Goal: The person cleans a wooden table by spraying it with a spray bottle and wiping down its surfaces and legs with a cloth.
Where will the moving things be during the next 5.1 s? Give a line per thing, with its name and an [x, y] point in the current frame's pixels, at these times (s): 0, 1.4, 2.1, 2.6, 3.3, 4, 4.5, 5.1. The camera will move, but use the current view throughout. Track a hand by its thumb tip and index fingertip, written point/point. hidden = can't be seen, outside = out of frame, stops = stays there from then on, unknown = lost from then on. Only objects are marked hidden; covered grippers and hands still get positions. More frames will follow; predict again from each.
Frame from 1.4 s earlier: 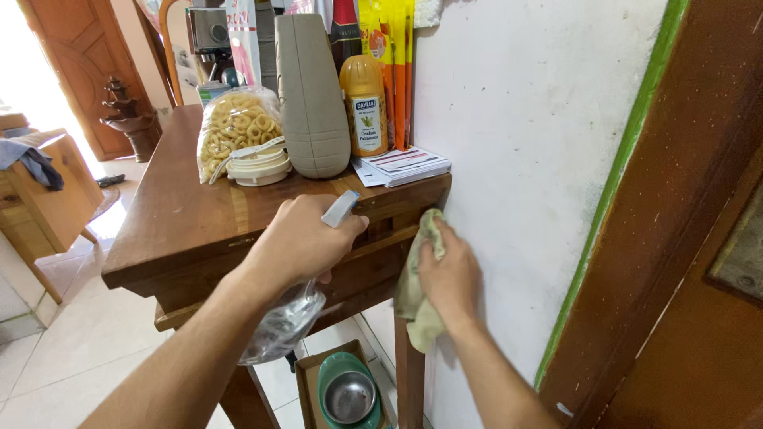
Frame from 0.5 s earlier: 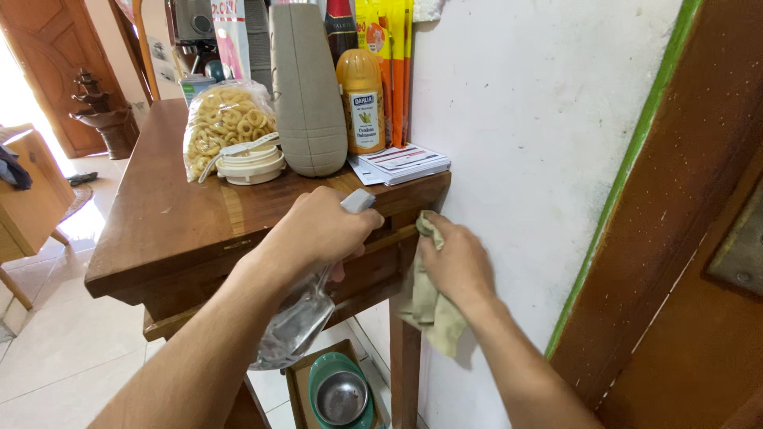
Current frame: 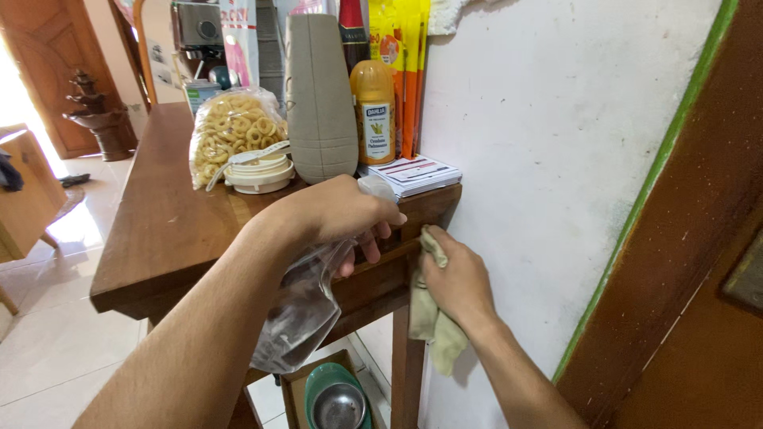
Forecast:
clear spray bottle with blue nozzle: [312, 284] [313, 280] [254, 381] [252, 387] [158, 407] [153, 422] outside outside
pale green cleaning cloth: [434, 300] [379, 334] [377, 322] [368, 325] [314, 346] [279, 367] [296, 366] [249, 371]
left hand: [395, 221]/[378, 239] [397, 219]/[380, 241] [318, 287]/[307, 314] [304, 312]/[296, 342] [199, 331]/[200, 346] [199, 343]/[195, 357] [187, 352]/[186, 371] [155, 367]/[158, 390]
right hand: [431, 258]/[435, 229] [385, 279]/[388, 245] [373, 286]/[378, 258] [358, 276]/[362, 244] [301, 304]/[308, 273] [271, 318]/[272, 282] [279, 326]/[279, 296] [233, 332]/[240, 304]

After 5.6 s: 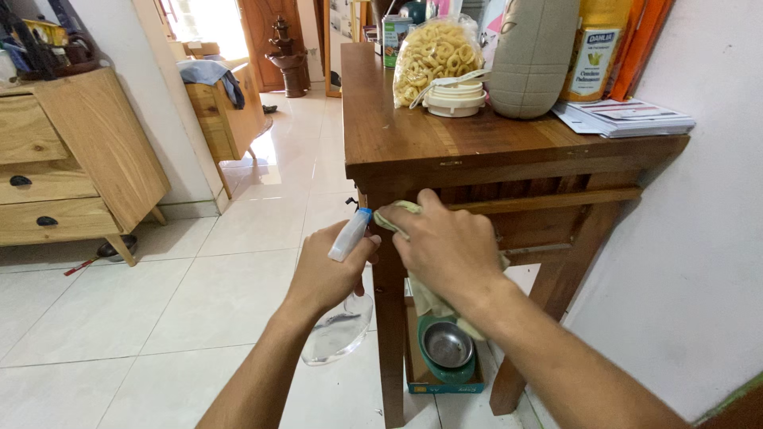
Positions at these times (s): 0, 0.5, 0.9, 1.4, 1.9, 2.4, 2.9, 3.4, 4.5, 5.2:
clear spray bottle with blue nozzle: [342, 288] [343, 297] [400, 324] [422, 324] [446, 331] [372, 315] [361, 309] [377, 305] [488, 298] [575, 282]
pale green cleaning cloth: [432, 272] [432, 278] [466, 333] [488, 330] [485, 320] [453, 252] [428, 244] [506, 252] [599, 242] [652, 239]
left hand: [374, 239]/[371, 256] [373, 247]/[372, 260] [452, 297]/[423, 295] [459, 307]/[443, 290] [467, 302]/[463, 286] [387, 273]/[386, 276] [377, 271]/[377, 274] [396, 266]/[394, 271] [519, 260]/[510, 263] [617, 239]/[598, 247]
right hand: [395, 235]/[382, 207] [417, 234]/[406, 210] [446, 274]/[450, 231] [517, 300]/[503, 294] [468, 300]/[472, 273] [397, 250]/[394, 215] [374, 228]/[370, 200] [451, 238]/[449, 204] [539, 221]/[543, 190] [631, 209]/[641, 175]

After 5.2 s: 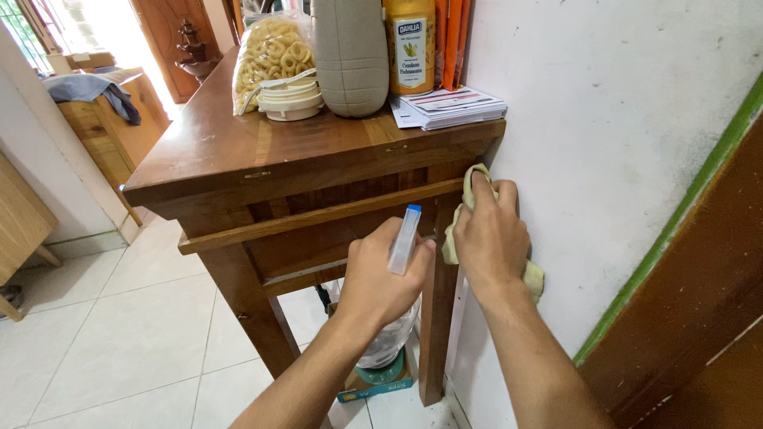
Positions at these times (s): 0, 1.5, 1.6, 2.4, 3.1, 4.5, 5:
clear spray bottle with blue nozzle: [391, 292] [344, 305] [345, 301] [327, 321] [315, 314] [262, 322] [256, 332]
pale green cleaning cloth: [486, 236] [446, 236] [451, 235] [413, 253] [417, 239] [357, 264] [355, 260]
left hand: [427, 244]/[417, 253] [372, 253]/[371, 257] [372, 252]/[370, 258] [352, 274]/[352, 277] [342, 267]/[341, 274] [291, 275]/[293, 276] [280, 284]/[284, 285]
right hand: [467, 207]/[473, 173] [399, 207]/[399, 181] [394, 207]/[393, 177] [358, 216]/[363, 200] [359, 216]/[369, 210] [298, 235]/[310, 209] [282, 240]/[293, 213]

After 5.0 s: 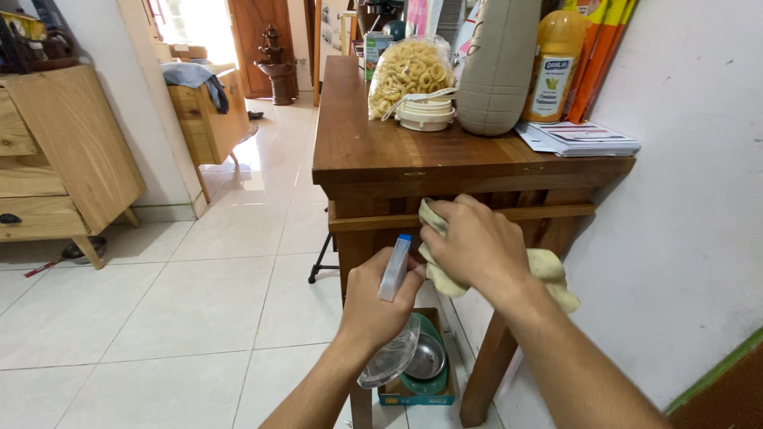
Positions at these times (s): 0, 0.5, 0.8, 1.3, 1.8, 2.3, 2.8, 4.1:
clear spray bottle with blue nozzle: [392, 313] [366, 326] [376, 319] [420, 328] [428, 330] [391, 330] [366, 341] [446, 319]
pale green cleaning cloth: [486, 260] [451, 281] [449, 266] [512, 330] [517, 340] [451, 314] [429, 295] [499, 320]
left hand: [419, 273]/[416, 274] [384, 280]/[383, 278] [397, 275]/[395, 278] [456, 283]/[445, 290] [469, 282]/[454, 299] [420, 282]/[411, 293] [386, 290]/[377, 306] [467, 290]/[459, 293]
right hand: [423, 234]/[425, 212] [391, 240]/[403, 212] [406, 238]/[407, 233] [512, 290]/[474, 285] [517, 301]/[477, 296] [438, 288]/[430, 262] [410, 268]/[420, 247] [501, 278]/[511, 266]

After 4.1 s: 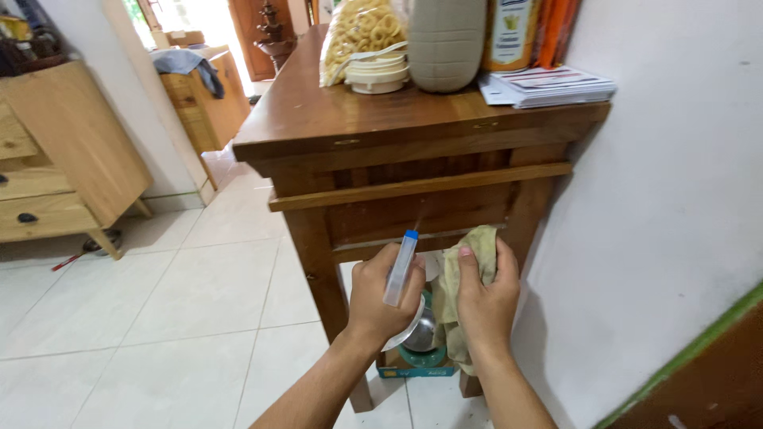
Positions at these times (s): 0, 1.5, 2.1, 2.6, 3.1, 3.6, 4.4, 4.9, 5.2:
clear spray bottle with blue nozzle: [399, 292] [434, 306] [357, 312] [435, 312] [462, 317] [388, 293] [345, 275] [376, 282] [374, 286]
pale green cleaning cloth: [465, 292] [483, 294] [400, 283] [480, 297] [506, 267] [485, 249] [456, 232] [473, 243] [473, 239]
left hand: [421, 262]/[416, 265] [450, 275]/[445, 280] [369, 281]/[368, 298] [454, 289]/[444, 289] [483, 297]/[471, 297] [410, 268]/[401, 268] [371, 247]/[366, 252] [410, 258]/[401, 261] [404, 263]/[398, 265]
right hand: [466, 248]/[481, 235] [489, 258]/[493, 246] [396, 266]/[410, 249] [485, 271]/[493, 259] [512, 248]/[540, 238] [479, 228]/[493, 211] [455, 202]/[469, 184] [461, 227]/[473, 204] [469, 208]/[495, 185]

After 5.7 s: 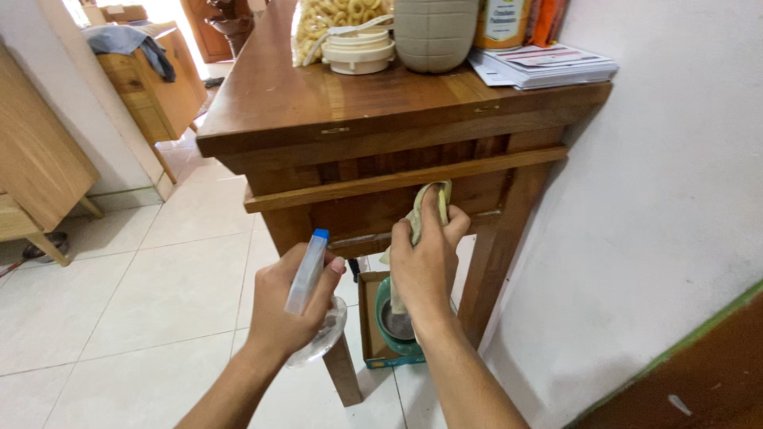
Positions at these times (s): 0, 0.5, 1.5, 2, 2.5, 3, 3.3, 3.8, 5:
clear spray bottle with blue nozzle: [311, 298] [281, 289] [284, 302] [283, 304] [282, 301] [286, 300] [278, 304] [280, 310] [274, 365]
pale green cleaning cloth: [417, 236] [379, 235] [365, 272] [373, 268] [370, 265] [369, 268] [369, 258] [374, 249] [343, 261]
left hand: [341, 261]/[335, 273] [300, 261]/[304, 264] [303, 269]/[313, 268] [298, 276]/[308, 274] [297, 275]/[307, 277] [299, 274]/[308, 278] [294, 273]/[302, 277] [295, 278]/[304, 280] [288, 330]/[296, 332]
right hand: [402, 225]/[429, 192] [364, 233]/[382, 194] [337, 281]/[323, 231] [340, 276]/[327, 227] [341, 271]/[322, 228] [329, 272]/[319, 227] [340, 266]/[330, 221] [339, 258]/[322, 213] [304, 264]/[289, 225]

